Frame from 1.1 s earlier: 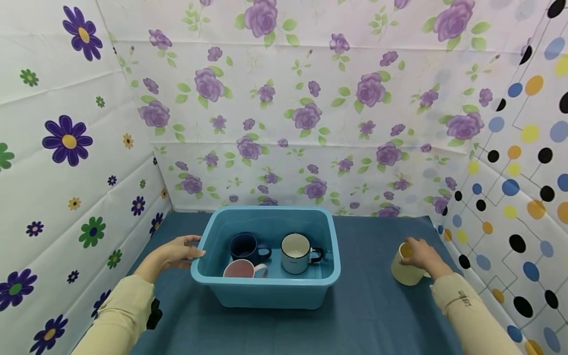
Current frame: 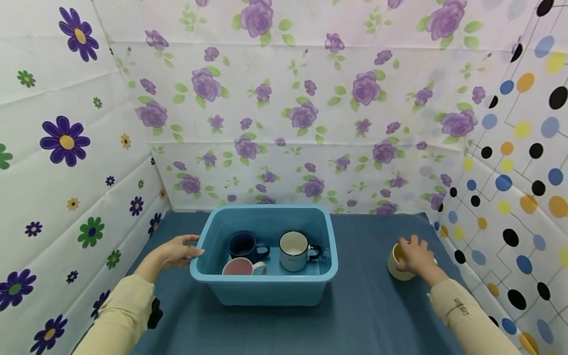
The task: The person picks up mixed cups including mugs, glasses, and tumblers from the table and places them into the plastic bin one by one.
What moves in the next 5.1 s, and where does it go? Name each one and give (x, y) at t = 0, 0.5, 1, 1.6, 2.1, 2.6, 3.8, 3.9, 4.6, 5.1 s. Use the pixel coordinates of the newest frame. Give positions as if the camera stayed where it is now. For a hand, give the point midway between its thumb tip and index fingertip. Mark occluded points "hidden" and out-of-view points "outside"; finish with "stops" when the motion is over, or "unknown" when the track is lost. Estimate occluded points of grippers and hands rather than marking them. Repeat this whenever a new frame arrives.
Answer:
pale yellow mug: (402, 263) (402, 266) (394, 263) (385, 255) (380, 241) (373, 232) (340, 232) (338, 232) (313, 237) (302, 247)
right hand: (391, 252) (391, 254) (382, 247) (371, 240) (365, 225) (357, 217) (322, 217) (320, 216) (295, 221) (284, 233)

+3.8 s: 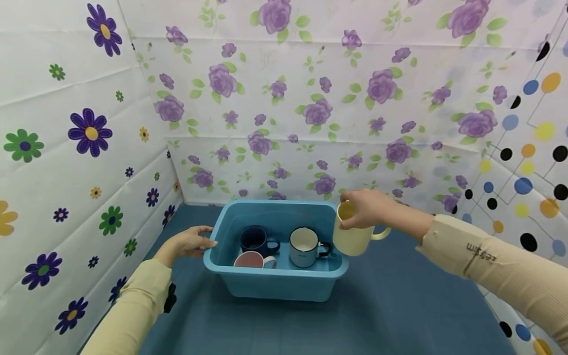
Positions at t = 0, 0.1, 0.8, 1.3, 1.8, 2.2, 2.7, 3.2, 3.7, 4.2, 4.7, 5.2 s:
pale yellow mug: (353, 230) (351, 230) (326, 234) (315, 243) (309, 249) (308, 250) (307, 254) (306, 257) (304, 259) (303, 260) stops
right hand: (335, 214) (333, 213) (308, 218) (297, 229) (289, 236) (288, 239) (287, 246) (287, 252) (288, 254) (288, 257) (291, 261) (292, 261)

